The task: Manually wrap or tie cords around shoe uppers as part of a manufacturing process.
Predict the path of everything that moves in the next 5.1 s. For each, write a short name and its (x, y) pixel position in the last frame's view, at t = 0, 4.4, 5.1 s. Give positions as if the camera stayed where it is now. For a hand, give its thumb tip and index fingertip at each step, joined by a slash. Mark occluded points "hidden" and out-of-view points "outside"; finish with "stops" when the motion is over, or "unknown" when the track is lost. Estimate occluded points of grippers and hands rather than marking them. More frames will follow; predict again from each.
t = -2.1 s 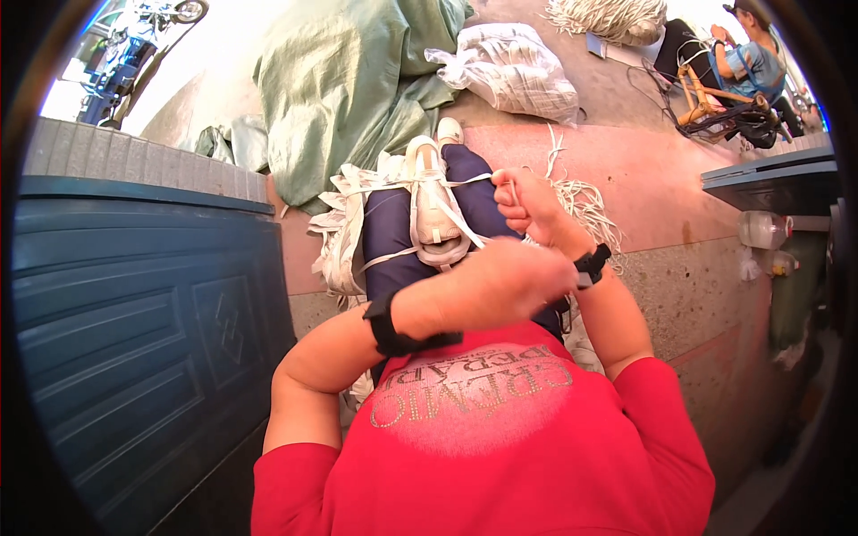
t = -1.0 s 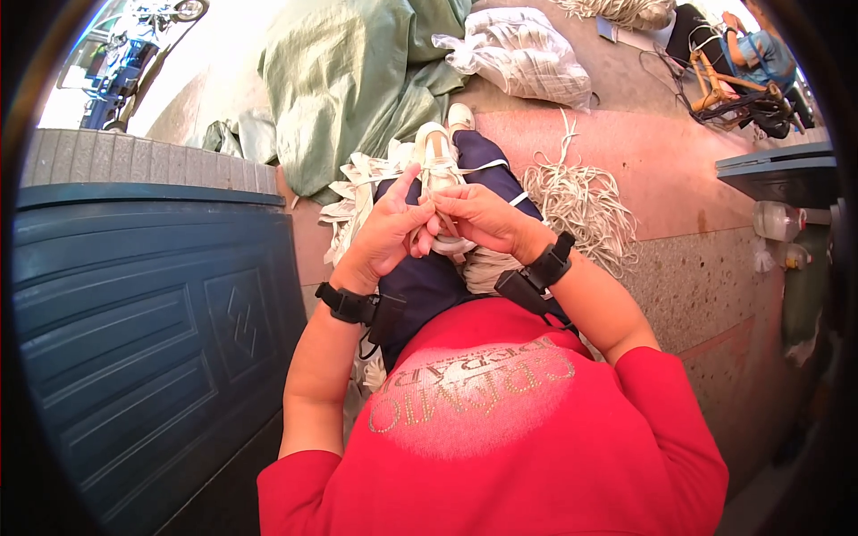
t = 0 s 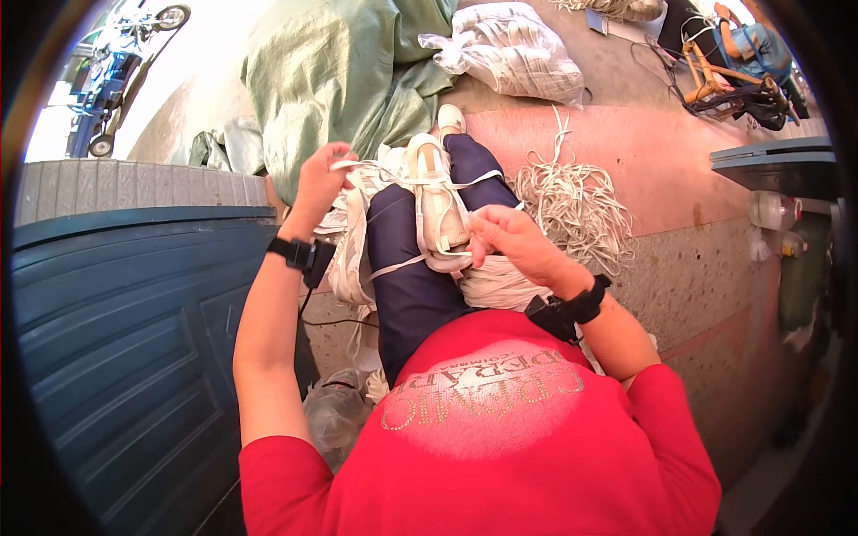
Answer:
flat white shoelace: (424, 181) (655, 97) (441, 192)
left hand: (352, 159)/(350, 149) (461, 193)/(463, 173) (94, 276)/(99, 281)

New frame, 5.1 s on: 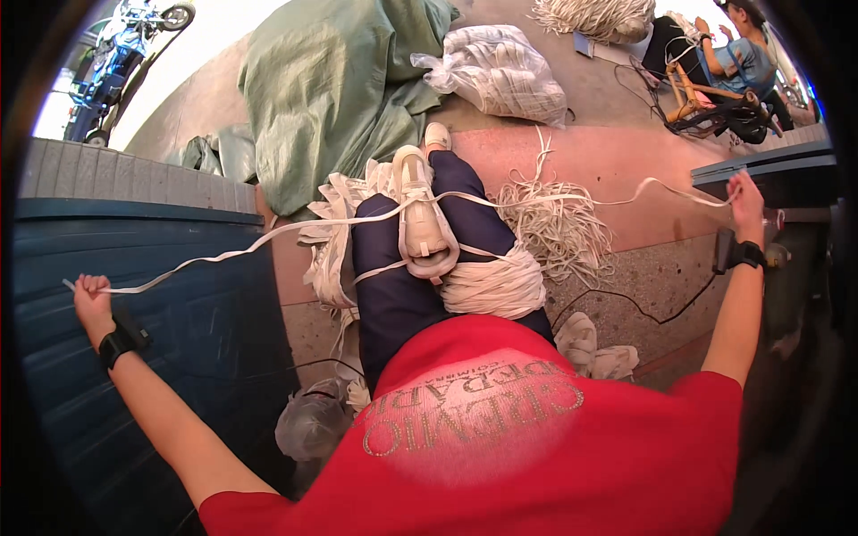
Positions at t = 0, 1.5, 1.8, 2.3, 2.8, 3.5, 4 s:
left hand: (82, 271)/(86, 276) (392, 202)/(388, 204) (401, 199)/(390, 201) (398, 211)/(395, 206) (420, 193)/(413, 193) (423, 168)/(419, 163) (403, 190)/(396, 187)
right hand: (748, 177)/(744, 175) (437, 196)/(443, 193) (432, 203)/(446, 198) (436, 200)/(440, 200) (437, 197)/(439, 195) (451, 173)/(449, 169) unknown

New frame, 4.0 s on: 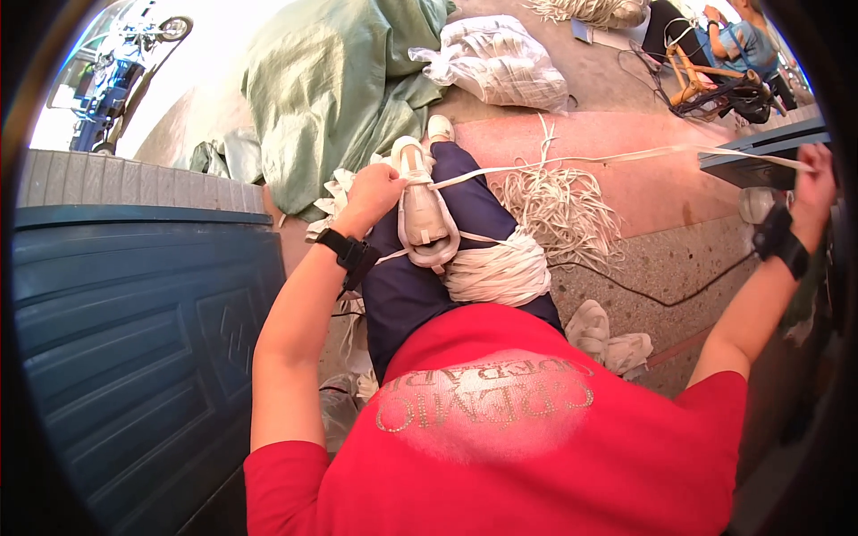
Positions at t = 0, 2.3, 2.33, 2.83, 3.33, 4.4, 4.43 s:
flat white shoelace: (422, 182) (414, 185) (407, 182) stops
left hand: (394, 187)/(387, 185) (160, 201)/(166, 211) (137, 230)/(143, 237) (229, 201)/(228, 205) (389, 204)/(394, 209) (382, 203)/(379, 206) (382, 204)/(379, 207)

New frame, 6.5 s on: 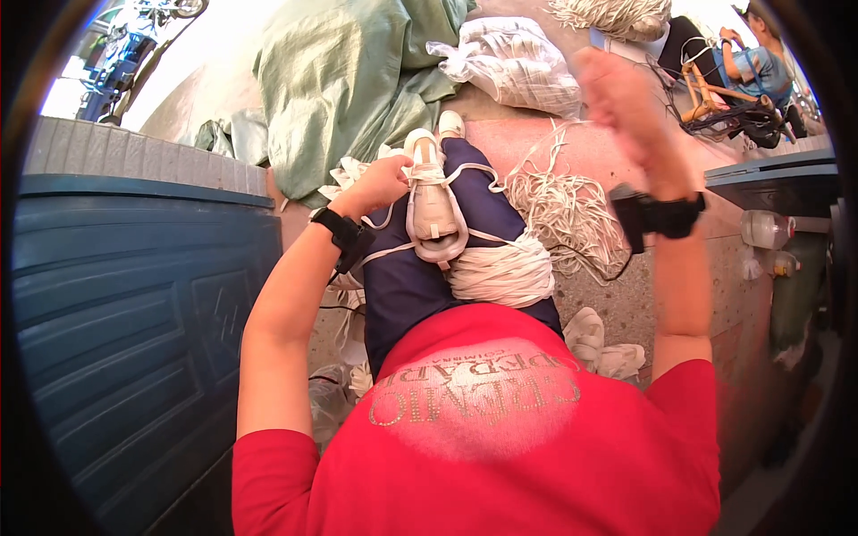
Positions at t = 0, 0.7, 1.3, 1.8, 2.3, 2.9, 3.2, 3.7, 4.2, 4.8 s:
flat white shoelace: (428, 176) (426, 179) (428, 178) (439, 188) (433, 182) (430, 182) (431, 181) (431, 182) (450, 176) (452, 186)
left hand: (408, 180)/(414, 165) (377, 175)/(375, 172) (291, 70)/(296, 86) (310, 148)/(312, 155) (405, 194)/(409, 199) (406, 187)/(403, 191) (409, 188)/(405, 192) (422, 204)/(408, 198) (454, 157)/(452, 146) (456, 160)/(449, 154)
right hand: (582, 88)/(574, 94) (422, 122)/(444, 138) unknown

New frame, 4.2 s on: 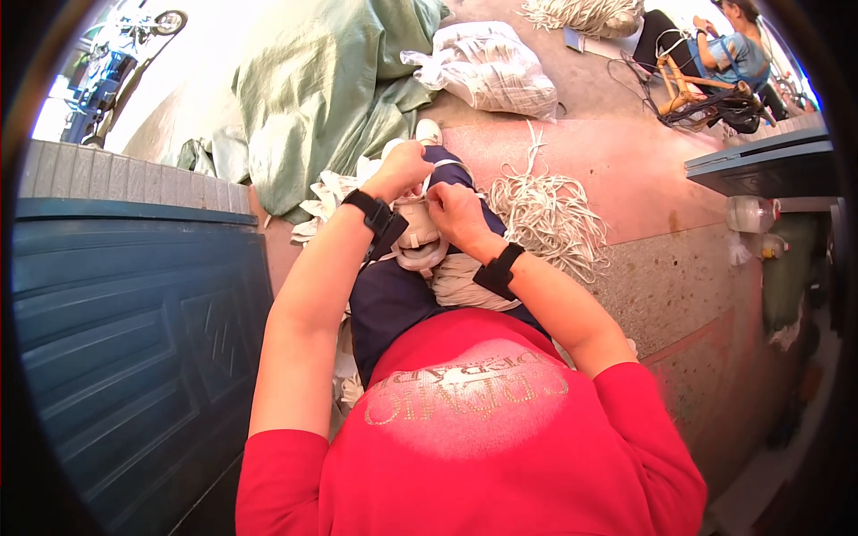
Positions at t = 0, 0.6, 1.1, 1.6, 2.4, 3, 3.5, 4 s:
flat white shoelace: (424, 185) (423, 195) (417, 196) (402, 185) (404, 186) (395, 202) (410, 204) (405, 193)
left hand: (426, 165)/(424, 155) (427, 169)/(420, 163) (398, 198)/(393, 190) (343, 224)/(344, 218) (380, 209)/(382, 208) (371, 186)/(370, 187) (182, 91)/(197, 111) (265, 178)/(265, 177)
right hand: (432, 200)/(432, 198) (603, 13)/(596, 17) (468, 153)/(470, 161) (400, 214)/(401, 209) (396, 216)/(397, 210) (719, 16)/(722, 41) (642, 1)/(641, 15) (421, 205)/(426, 201)

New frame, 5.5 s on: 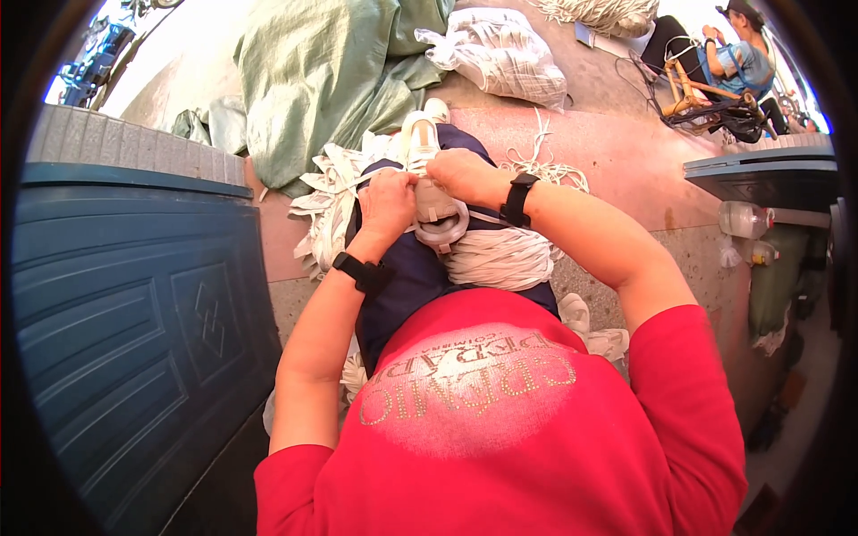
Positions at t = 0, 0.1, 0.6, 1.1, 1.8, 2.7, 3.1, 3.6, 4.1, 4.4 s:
left hand: (409, 183)/(411, 181) (409, 184)/(410, 181) (411, 185)/(412, 181) (408, 185)/(409, 179) (410, 181)/(403, 180) (412, 158)/(406, 168) (394, 177)/(396, 163) (411, 175)/(409, 180) (416, 176)/(412, 178) (414, 174)/(414, 169)
right hand: (439, 182)/(439, 179) (442, 182)/(441, 179) (438, 179)/(439, 176) (429, 176)/(430, 172) (448, 166)/(443, 153) (460, 178)/(460, 165) (473, 148)/(464, 163) (466, 122)/(458, 137) (434, 130)/(426, 143) (438, 133)/(431, 147)

